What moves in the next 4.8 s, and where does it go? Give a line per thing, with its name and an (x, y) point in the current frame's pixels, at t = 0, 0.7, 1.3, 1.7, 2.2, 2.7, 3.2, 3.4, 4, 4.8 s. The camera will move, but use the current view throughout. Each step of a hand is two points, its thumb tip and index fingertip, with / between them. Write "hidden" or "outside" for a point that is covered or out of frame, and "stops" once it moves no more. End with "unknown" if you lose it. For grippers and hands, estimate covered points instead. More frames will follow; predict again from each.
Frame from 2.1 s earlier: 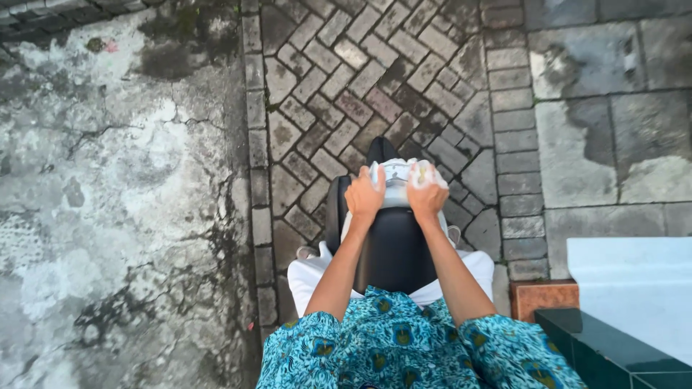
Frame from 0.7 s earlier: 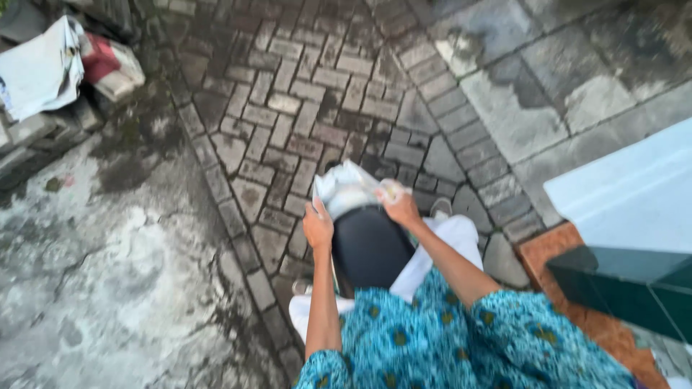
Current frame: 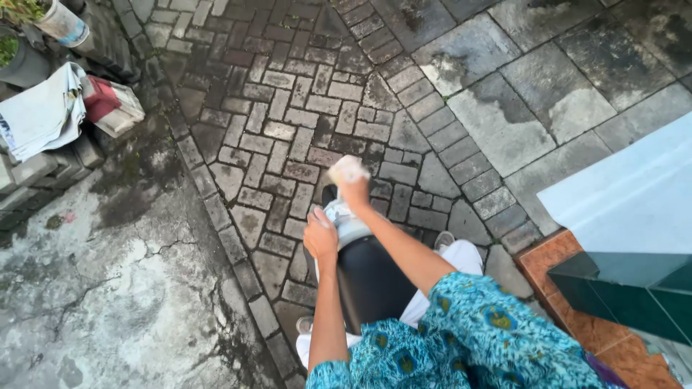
soapy yellow sponge: (345, 171) (420, 205) (352, 240) (320, 228) (331, 227) (340, 245) (338, 240) (321, 206) (333, 184) (342, 178)
left hand: (318, 206)/(318, 216) (305, 238)/(300, 232) (361, 243)/(340, 224) (328, 219)/(311, 214) (337, 216)/(327, 224) (333, 230)/(332, 228) (331, 225)/(330, 227) (330, 201)/(321, 199) (330, 202)/(317, 189) (329, 195)/(328, 205)
right hand: (342, 171)/(341, 170) (414, 207)/(417, 211) (375, 236)/(356, 224) (397, 223)/(377, 216) (376, 202)/(385, 203) (385, 194)/(392, 197) (395, 182)/(398, 184) (394, 188)/(395, 182) (330, 200)/(322, 183) (332, 170)/(341, 172)

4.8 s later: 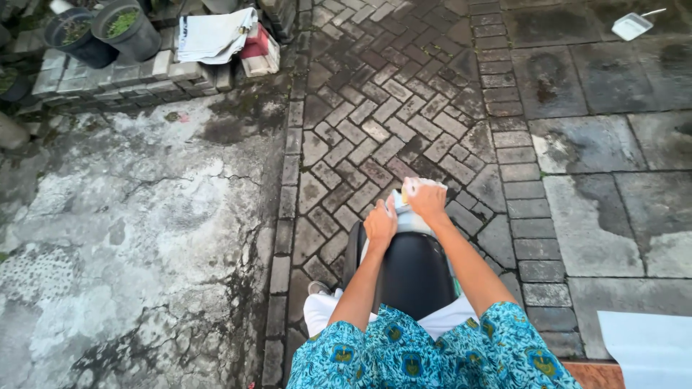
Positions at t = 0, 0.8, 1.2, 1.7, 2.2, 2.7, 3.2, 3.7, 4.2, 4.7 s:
soapy yellow sponge: (411, 190) (421, 199) (423, 196) (444, 231) (446, 229) (434, 204) (435, 206) (443, 220) (457, 239) (422, 205)
left hand: (392, 199)/(385, 208) (394, 199)/(386, 207) (391, 197)/(386, 206) (392, 196)/(384, 206) (388, 197)/(382, 206) (398, 193)/(391, 199) (395, 192)/(393, 201) (399, 204)/(387, 217) (388, 216)/(379, 221) (399, 205)/(393, 211)
right hand: (406, 179)/(412, 185) (414, 190)/(417, 198) (423, 187)/(421, 197) (441, 222)/(441, 228) (436, 229)/(439, 227) (428, 195)/(430, 201) (432, 196)/(431, 205) (441, 210)/(437, 215) (457, 230)/(453, 230) (417, 200)/(419, 200)

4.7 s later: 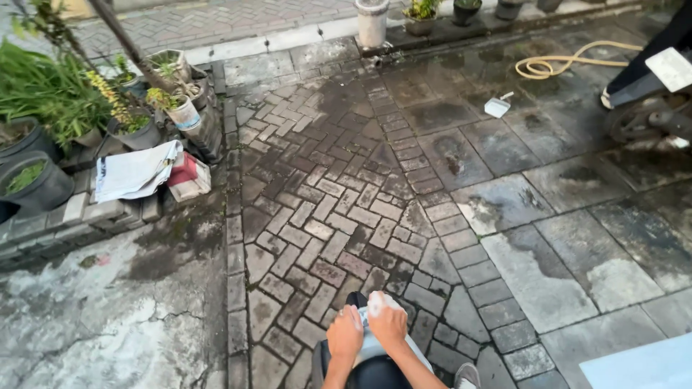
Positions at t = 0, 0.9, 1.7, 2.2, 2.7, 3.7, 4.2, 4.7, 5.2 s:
soapy yellow sponge: (377, 303) (370, 301) (402, 320) (405, 322) (399, 328) (416, 335) (422, 332) (441, 352) (376, 304)
left hand: (355, 307)/(350, 315) (348, 307)/(345, 312) (337, 337)/(339, 345) (343, 327)/(346, 334) (354, 322)/(351, 333) (355, 338)/(343, 349) (360, 338)/(347, 347) (363, 337)/(351, 345) (356, 339)/(345, 348)
right hand: (371, 299)/(373, 297) (363, 295)/(366, 297) (402, 314)/(405, 321) (403, 317)/(405, 318) (395, 321)/(395, 322) (414, 326)/(413, 331) (417, 326)/(416, 329) (434, 349)/(433, 342) (366, 302)/(372, 302)

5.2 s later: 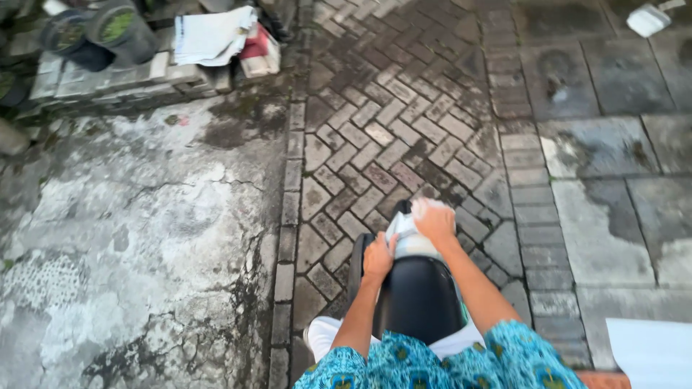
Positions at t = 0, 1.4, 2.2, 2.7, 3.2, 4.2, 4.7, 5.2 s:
soapy yellow sponge: (424, 207) (420, 199) (445, 239) (453, 243) (454, 238) (474, 261) (443, 248) (454, 247)
left hand: (397, 234)/(385, 240) (395, 240)/(386, 246) (392, 236)/(381, 242) (393, 232)/(381, 239) (395, 237)/(382, 241) (388, 240)/(390, 248) (402, 225)/(396, 231) (393, 243)/(390, 244)
right hand: (414, 203)/(420, 206) (415, 195)/(418, 202) (435, 240)/(439, 232) (444, 238)/(441, 239) (450, 229)/(449, 239) (475, 247)/(471, 252) (439, 244)/(440, 245) (448, 240)/(449, 240)

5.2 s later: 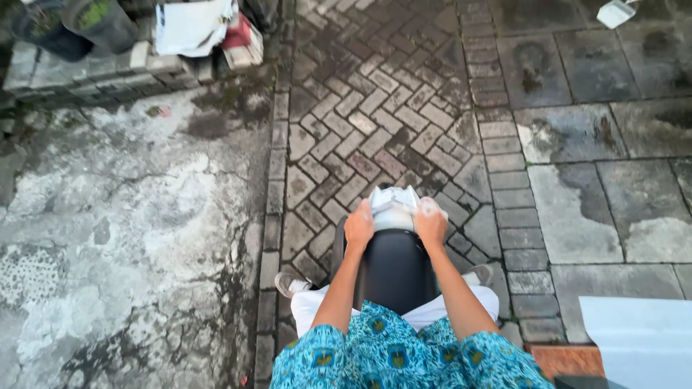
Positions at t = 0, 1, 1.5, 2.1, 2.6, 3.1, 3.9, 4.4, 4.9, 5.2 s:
soapy yellow sponge: (428, 207) (422, 191) (418, 189) (407, 196) (433, 237) (447, 242) (376, 203) (371, 189) (378, 192) (357, 216)
left hand: (369, 204)/(367, 206) (374, 196)/(375, 214) (384, 192)/(377, 201) (376, 195)/(374, 207) (370, 196)/(368, 203) (372, 191)/(369, 200) (393, 204)/(381, 190) (384, 178)/(372, 187) (394, 185)/(380, 195) (368, 206)/(360, 217)
right hand: (422, 201)/(423, 201) (413, 186)/(417, 186) (411, 181)/(413, 191) (398, 197)/(403, 195) (427, 229)/(427, 235) (444, 232)/(439, 244) (409, 216)/(392, 207) (419, 196)/(425, 188) (411, 190)/(411, 198) (413, 187)/(412, 197)

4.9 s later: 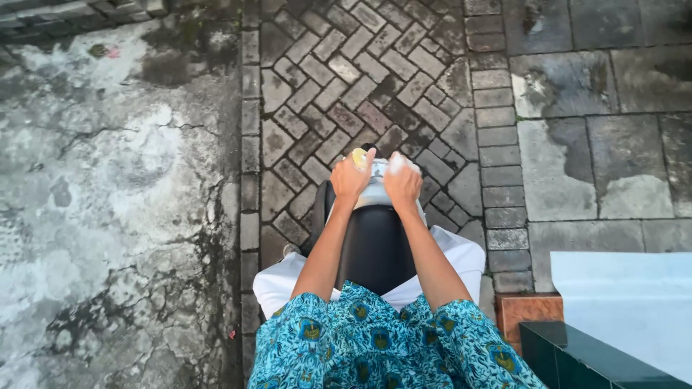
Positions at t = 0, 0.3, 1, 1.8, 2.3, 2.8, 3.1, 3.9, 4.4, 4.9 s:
soapy yellow sponge: (358, 158) (335, 184) (345, 178) (379, 151) (411, 152) (417, 173) (434, 210) (424, 199) (397, 157) (399, 159)
left hand: (375, 152)/(360, 161) (346, 174)/(338, 185) (362, 191)/(349, 165) (365, 152)/(361, 158) (366, 153)/(361, 161) (367, 152)/(362, 160) (364, 151)/(361, 160) (365, 147)/(360, 155) (368, 152)/(361, 157) (369, 165)/(359, 167)
right hand: (394, 157)/(394, 164) (396, 153)/(395, 163) (386, 181)/(395, 161) (367, 148)/(373, 151) (410, 144)/(410, 139) (407, 168)/(410, 163) (429, 199)/(426, 206) (421, 192)/(420, 197) (392, 147)/(394, 156) (391, 147)/(396, 154)

